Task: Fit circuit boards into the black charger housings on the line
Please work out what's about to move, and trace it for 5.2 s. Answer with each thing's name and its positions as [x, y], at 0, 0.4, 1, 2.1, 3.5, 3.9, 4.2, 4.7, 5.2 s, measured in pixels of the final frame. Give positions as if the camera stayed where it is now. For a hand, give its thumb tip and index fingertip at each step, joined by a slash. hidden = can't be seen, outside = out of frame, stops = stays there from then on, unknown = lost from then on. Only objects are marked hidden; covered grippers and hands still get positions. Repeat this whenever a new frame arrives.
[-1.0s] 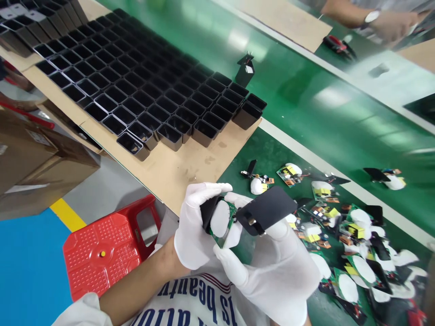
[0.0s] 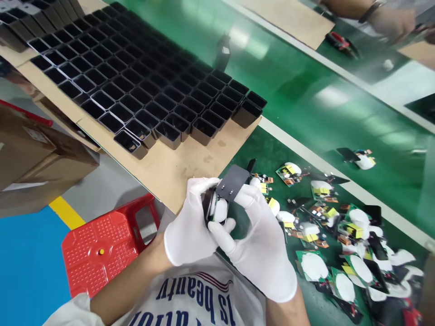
black charger housing: [213, 208] [180, 183] [176, 178] hidden hidden hidden [406, 128] [287, 78] [287, 78]
green circuit board with white pad and black cap: [220, 209] [189, 181] [186, 175] hidden hidden hidden hidden hidden hidden
green circuit board with white pad and black cap: [364, 160] [364, 160] [364, 160] [364, 160] [364, 160] [364, 160] [364, 160] [364, 160] [249, 8]
left hand: [228, 219]/[217, 183] [184, 187]/[178, 173] [181, 182]/[174, 169] unknown
right hand: [211, 212]/[216, 205] [192, 194]/[183, 183] [186, 185]/[181, 173] unknown

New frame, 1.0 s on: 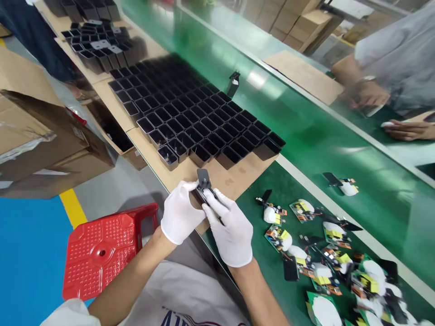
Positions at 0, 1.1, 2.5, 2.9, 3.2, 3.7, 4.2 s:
black charger housing: [202, 194] hidden hidden hidden [406, 193] [310, 136] [310, 136]
green circuit board with white pad and black cap: [348, 187] [348, 187] [348, 187] [348, 187] [348, 187] [348, 187] [275, 101]

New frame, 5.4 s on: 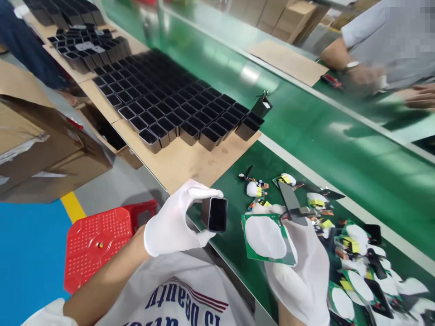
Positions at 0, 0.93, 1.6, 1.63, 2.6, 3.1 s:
black charger housing: [215, 214] [217, 223] [215, 222] [215, 222] [211, 224] [215, 224]
green circuit board with white pad and black cap: [268, 238] [235, 233] [223, 228] [223, 228] [225, 231] hidden
left hand: [211, 226]/[221, 196] [229, 226]/[223, 200] [206, 219]/[221, 201] [207, 219]/[220, 201] [228, 237]/[221, 210] [228, 243]/[212, 224]
right hand: [272, 259]/[277, 214] [226, 243]/[251, 216] [217, 234]/[230, 216] [217, 234]/[231, 215] [217, 237]/[229, 216] unknown

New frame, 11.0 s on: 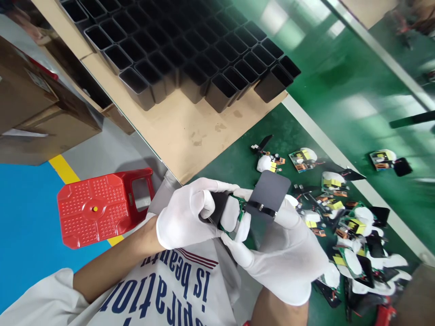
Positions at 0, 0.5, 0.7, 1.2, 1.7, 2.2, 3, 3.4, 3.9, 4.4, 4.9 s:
black charger housing: [217, 209] [213, 196] [198, 155] [186, 137] [187, 141] [191, 140] [192, 141] [198, 149] [201, 150] [204, 145] [188, 133]
green circuit board with white pad and black cap: [231, 215] [226, 200] [203, 154] [192, 136] [193, 139] [198, 139] [198, 140] [202, 149] [204, 149] [207, 145] [191, 135]
green circuit board with white pad and black cap: [383, 159] [383, 159] [383, 159] [383, 159] [383, 159] [383, 159] [383, 159] [383, 159] [310, 44] [297, 119] [287, 125]
left hand: [222, 223]/[235, 193] [229, 205]/[202, 202] [197, 161]/[184, 171] [189, 142]/[172, 144] [190, 144]/[182, 124] [191, 144]/[185, 120] [193, 149]/[185, 136] [197, 148]/[188, 136] [198, 150]/[190, 137] [205, 149]/[191, 133] [154, 189]/[151, 181]
right hand: [256, 211]/[226, 193] [210, 202]/[226, 177] [198, 171]/[200, 150] [195, 145]/[189, 132] [194, 145]/[191, 131] [195, 147]/[191, 135] [195, 145]/[199, 134] [259, 97]/[257, 97] [308, 36]/[315, 43] [274, 125]/[284, 113] [184, 150]/[183, 135]

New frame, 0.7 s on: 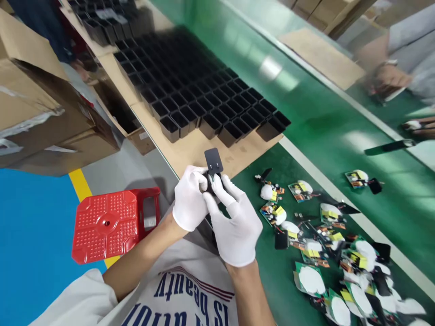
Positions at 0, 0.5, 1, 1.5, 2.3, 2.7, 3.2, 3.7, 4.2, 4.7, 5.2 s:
black charger housing: [211, 182] [203, 167] [202, 170] [205, 169] [206, 170] [210, 177] [211, 177] [214, 174] [202, 163] [203, 162] [208, 161]
green circuit board with white pad and black cap: [215, 182] [207, 168] [206, 169] [210, 168] [211, 170] [213, 177] [214, 177] [217, 174] [204, 165] [206, 163] [210, 164]
green circuit board with white pad and black cap: [356, 178] [356, 178] [356, 178] [356, 178] [356, 178] [356, 178] [294, 107] [288, 159] [282, 162] stops
left hand: [209, 187]/[199, 194] [204, 171]/[192, 172] [203, 172]/[198, 156] [203, 172]/[201, 153] [205, 176]/[199, 165] [208, 176]/[202, 165] [209, 177]/[203, 166] [215, 177]/[205, 164] [171, 208]/[170, 200] [167, 209]/[167, 201] [173, 203]/[174, 196]
right hand: [211, 195]/[214, 179] [209, 174]/[205, 164] [208, 174]/[206, 163] [208, 175]/[206, 165] [208, 173]/[213, 166] [257, 144]/[256, 142] [292, 100]/[298, 104] [271, 162]/[278, 154] [198, 176]/[198, 164] [198, 174]/[197, 161] [205, 170]/[203, 159]

